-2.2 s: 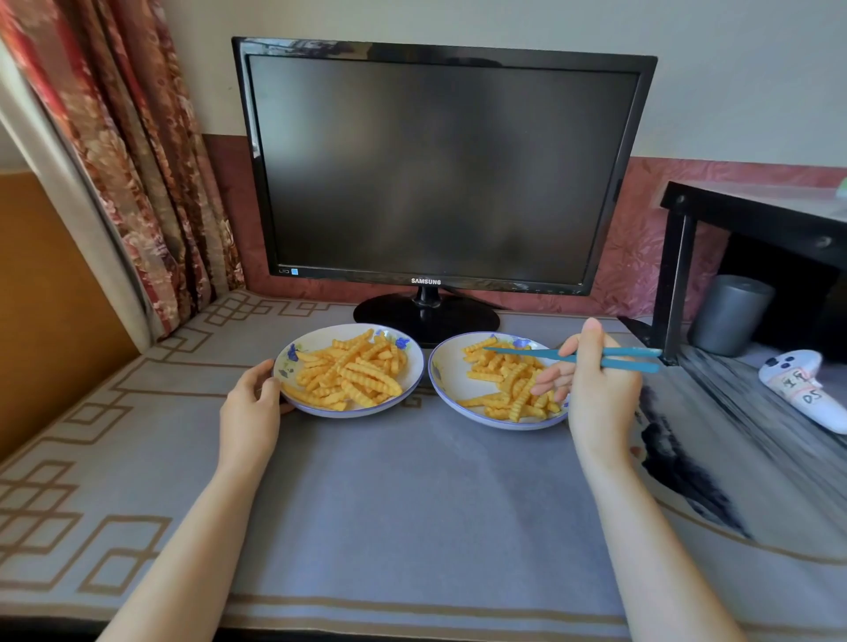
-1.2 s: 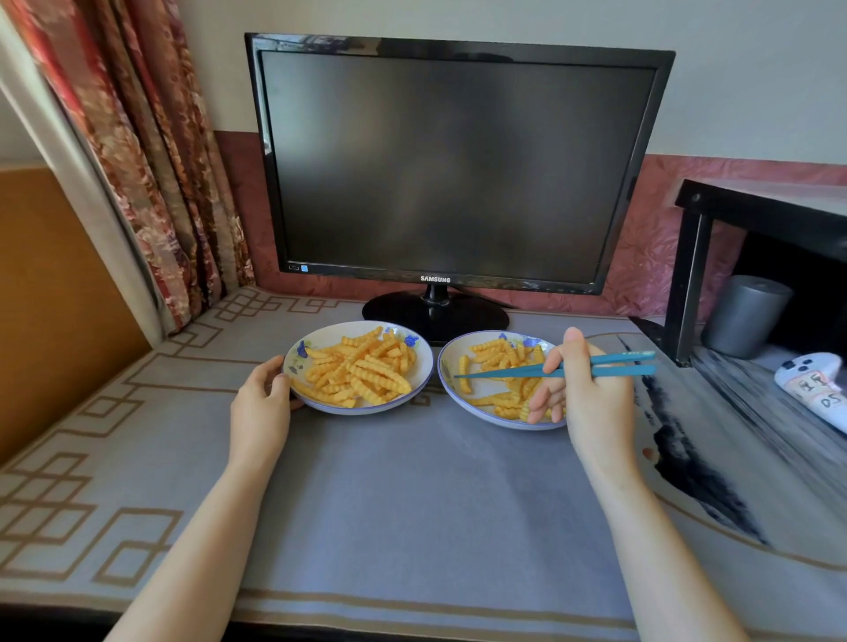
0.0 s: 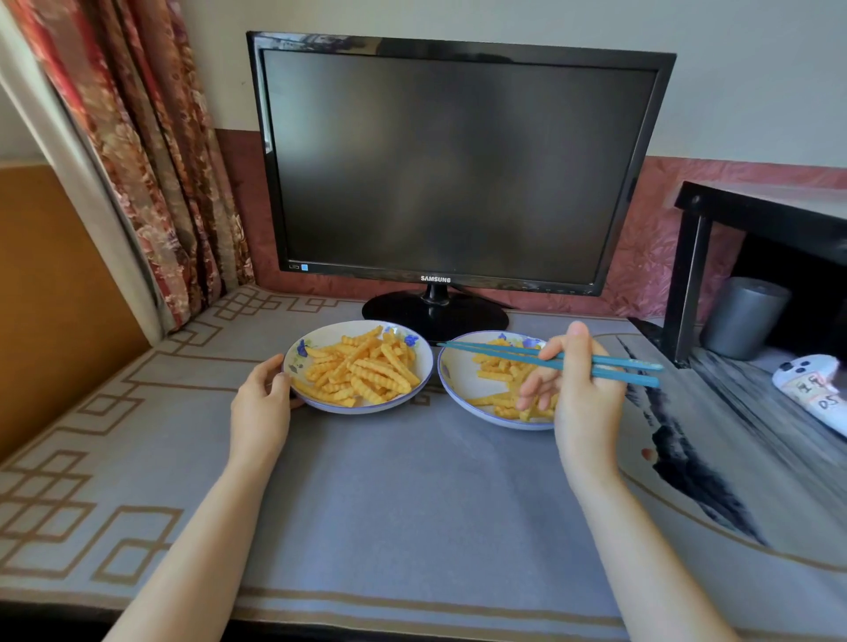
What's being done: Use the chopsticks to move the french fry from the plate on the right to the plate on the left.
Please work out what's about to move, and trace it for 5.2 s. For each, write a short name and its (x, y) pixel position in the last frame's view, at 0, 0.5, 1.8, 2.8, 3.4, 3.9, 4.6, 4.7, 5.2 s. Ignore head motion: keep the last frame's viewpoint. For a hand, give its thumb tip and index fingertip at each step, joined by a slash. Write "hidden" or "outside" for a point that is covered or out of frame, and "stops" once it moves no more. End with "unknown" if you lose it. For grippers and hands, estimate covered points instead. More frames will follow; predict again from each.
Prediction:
teal chopsticks: (553, 360) (594, 364) (535, 357) (561, 363) (549, 365) (558, 365) (543, 362) (549, 363) (550, 367)
crinkle-cut fry: hidden (492, 358) (409, 343) (407, 350) hidden hidden hidden hidden hidden
right hand: (575, 326)/(546, 358) (614, 327)/(587, 362) (564, 321)/(535, 358) (573, 329)/(549, 362) (565, 333)/(542, 368) (573, 334)/(549, 365) (556, 333)/(533, 363) (564, 332)/(537, 364) (566, 333)/(541, 365)

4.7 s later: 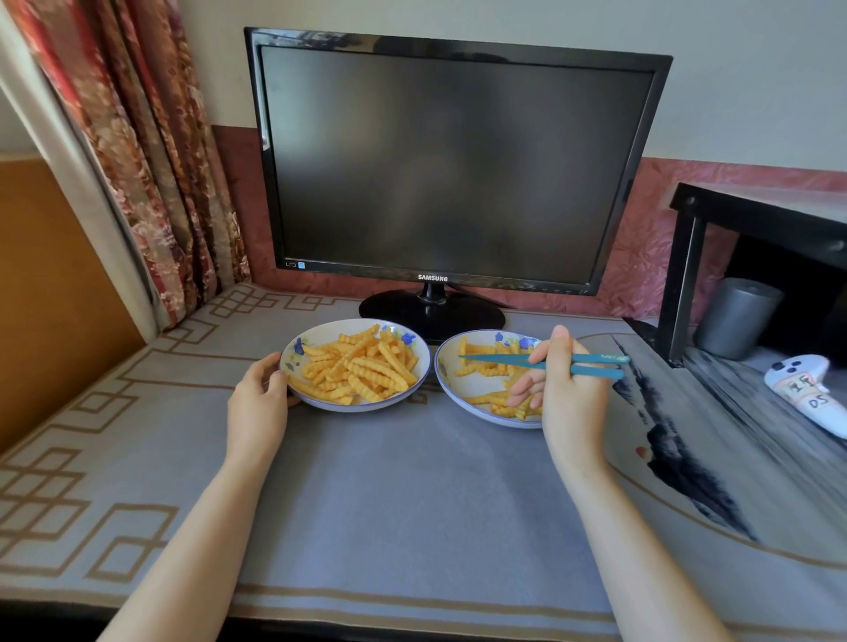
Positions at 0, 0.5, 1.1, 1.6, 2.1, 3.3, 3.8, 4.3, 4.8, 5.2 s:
teal chopsticks: (545, 361) (546, 365) (542, 358) (567, 356) (555, 359) (546, 360) (509, 358) (496, 361) (561, 356) (556, 355)
short crinkle-cut fry: (463, 351) (458, 355) (425, 340) (414, 365) (414, 365) (414, 365) hidden hidden hidden hidden
crinkle-cut fry: hidden hidden hidden (474, 355) (474, 355) (457, 356) (401, 346) (383, 358) stops
right hand: (560, 331)/(534, 362) (563, 332)/(538, 363) (565, 325)/(536, 358) (589, 324)/(559, 356) (572, 327)/(545, 356) (566, 327)/(538, 358) (535, 327)/(509, 362) (522, 329)/(498, 365) (581, 322)/(551, 353) (574, 320)/(550, 349)

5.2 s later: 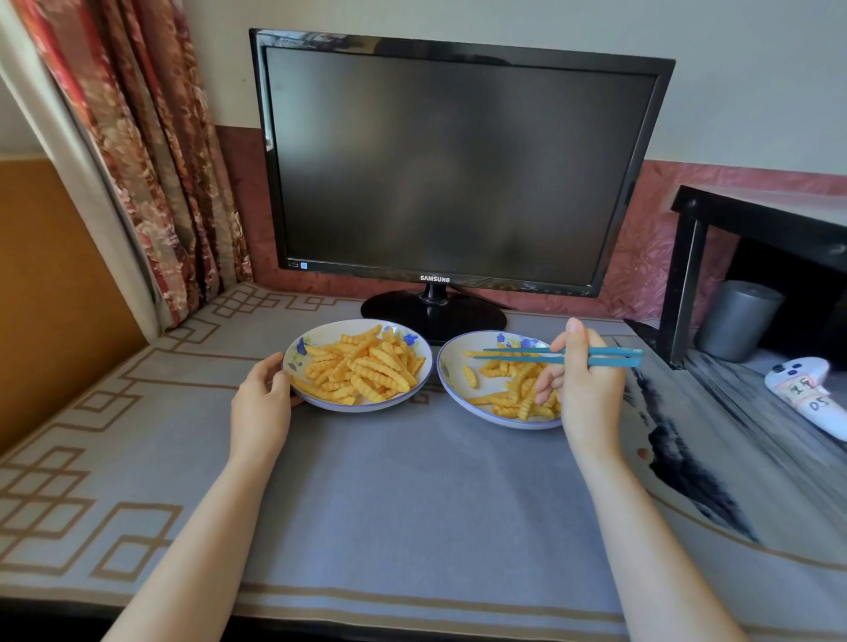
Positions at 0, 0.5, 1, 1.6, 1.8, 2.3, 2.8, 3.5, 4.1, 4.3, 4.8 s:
teal chopsticks: (559, 356) (569, 352) (500, 363) (570, 365) (569, 368) (577, 362) (456, 327) (529, 337) (605, 359) (609, 356) (474, 319)
thin crinkle-cut fry: (482, 353) (466, 339) (398, 358) hidden hidden hidden hidden hidden hidden hidden hidden
short crinkle-cut fry: (471, 377) (471, 377) (471, 377) (471, 377) (470, 378) (452, 356) (347, 338) hidden hidden hidden hidden
crinkle-cut fry: hidden hidden hidden hidden hidden hidden hidden hidden (507, 352) (503, 347) (381, 320)
right hand: (577, 322)/(553, 351) (594, 320)/(560, 351) (517, 328)/(499, 362) (588, 331)/(565, 365) (584, 333)/(563, 368) (604, 324)/(572, 361) (483, 288)/(458, 327) (552, 302)/(529, 336) (628, 327)/(603, 357) (636, 320)/(606, 352) (500, 285)/(475, 320)

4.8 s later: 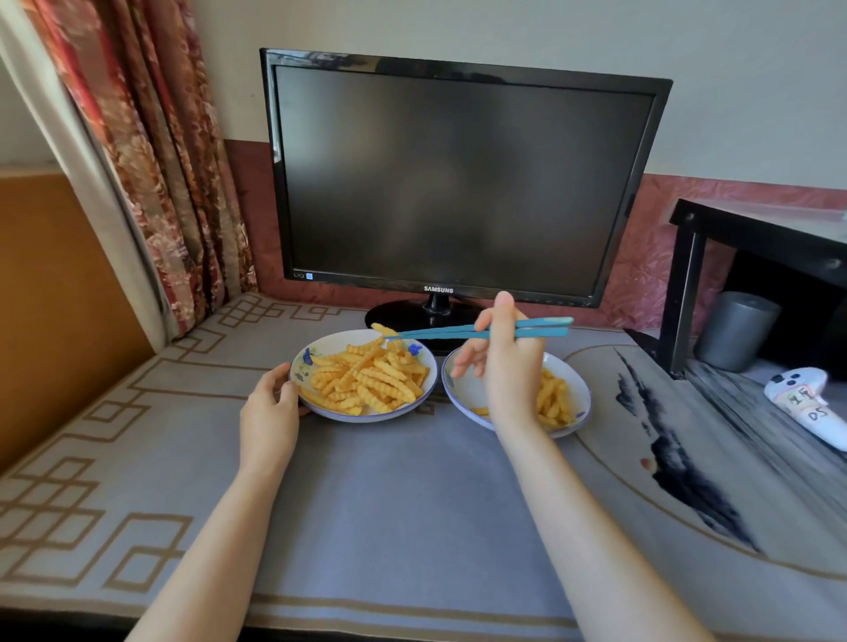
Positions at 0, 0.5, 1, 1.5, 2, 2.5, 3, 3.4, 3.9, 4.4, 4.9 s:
teal chopsticks: (480, 331) (483, 339) (599, 360) (571, 369) (558, 365) (540, 349) (401, 352) (457, 347) (568, 360) (573, 365) (496, 370)
short crinkle-cut fry: hidden hidden (495, 377) (490, 371) (485, 367) (442, 344) (318, 357) (324, 361) (324, 361) (324, 361) hidden
small crinkle-cut fry: hidden hidden hidden hidden hidden hidden hidden hidden (496, 373) (481, 359) (383, 362)
right hand: (506, 298)/(482, 332) (506, 311)/(483, 340) (621, 326)/(598, 358) (585, 336)/(564, 369) (574, 334)/(552, 363) (565, 317)/(535, 349) (422, 317)/(401, 351) (479, 313)/(458, 348) (583, 326)/(562, 359) (596, 336)/(565, 364) (526, 339)/(505, 373)

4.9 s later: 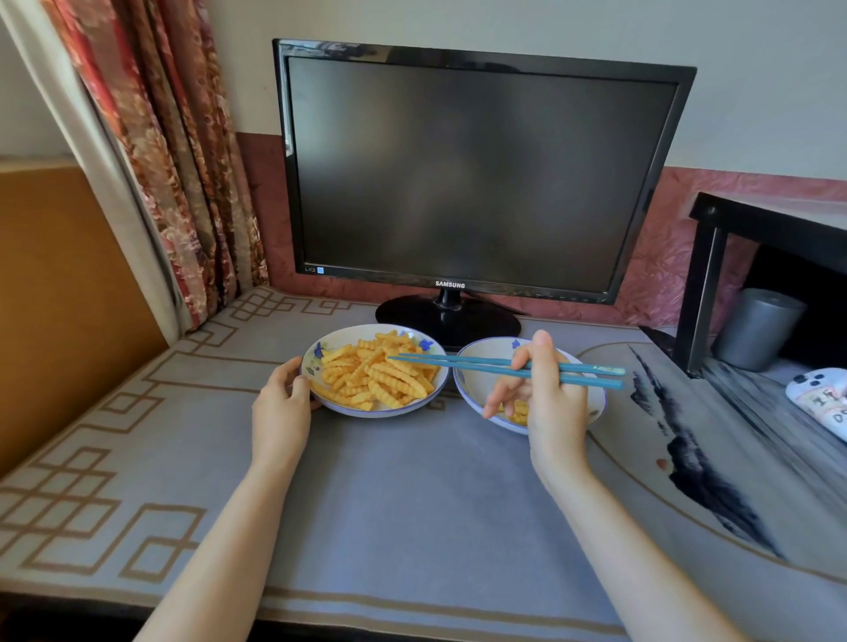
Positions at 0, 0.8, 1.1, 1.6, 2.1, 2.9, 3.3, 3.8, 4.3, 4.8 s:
teal chopsticks: (510, 367) (597, 367) (611, 368) (625, 374) (590, 375) (613, 368) (584, 356) (446, 327) (522, 340) (612, 358)
long tapered fry: hidden (506, 407) (506, 407) (508, 408) (503, 383) (498, 381) (461, 349) (355, 334) (353, 349) (353, 349)
right hand: (540, 336)/(518, 370) (618, 334)/(590, 366) (635, 329)/(607, 365) (641, 323)/(624, 365) (611, 339)/(590, 372) (628, 327)/(609, 368) (613, 320)/(584, 356) (471, 294)/(446, 328) (542, 306)/(519, 341) (632, 318)/(607, 354)

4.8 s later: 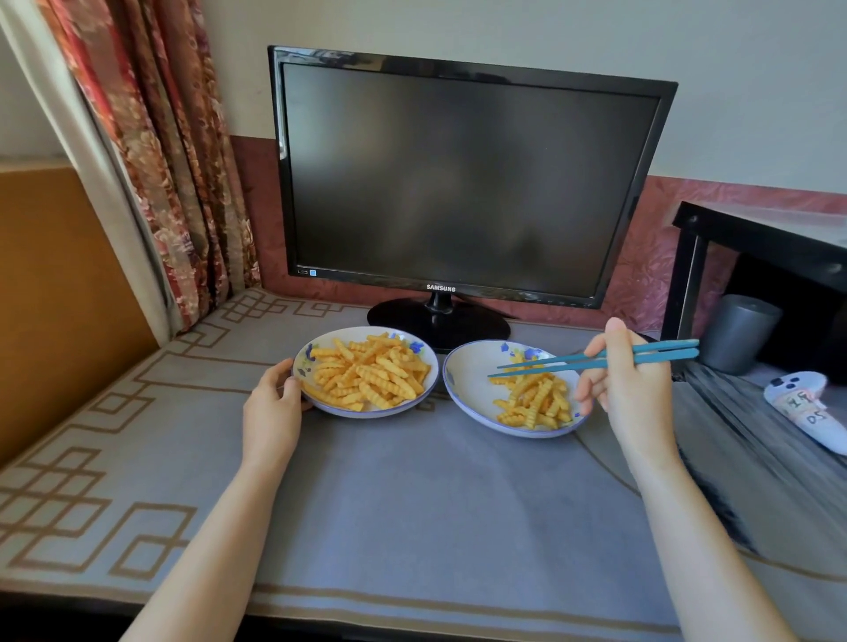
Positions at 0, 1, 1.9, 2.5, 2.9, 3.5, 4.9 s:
teal chopsticks: (596, 360) (556, 367) (582, 372) (500, 338) (524, 345) (557, 369) (526, 366)
long crinkle-cut fry: (506, 381) (471, 375) (464, 354) (392, 328) (389, 347) stops
golden crinkle-cut fry: hidden hidden hidden hidden (489, 364) (491, 364) (424, 345)
right hand: (614, 322)/(590, 357) (577, 332)/(555, 364) (612, 340)/(583, 371) (525, 307)/(500, 339) (548, 317)/(523, 347) (575, 342)/(551, 368) (552, 339)/(525, 368)

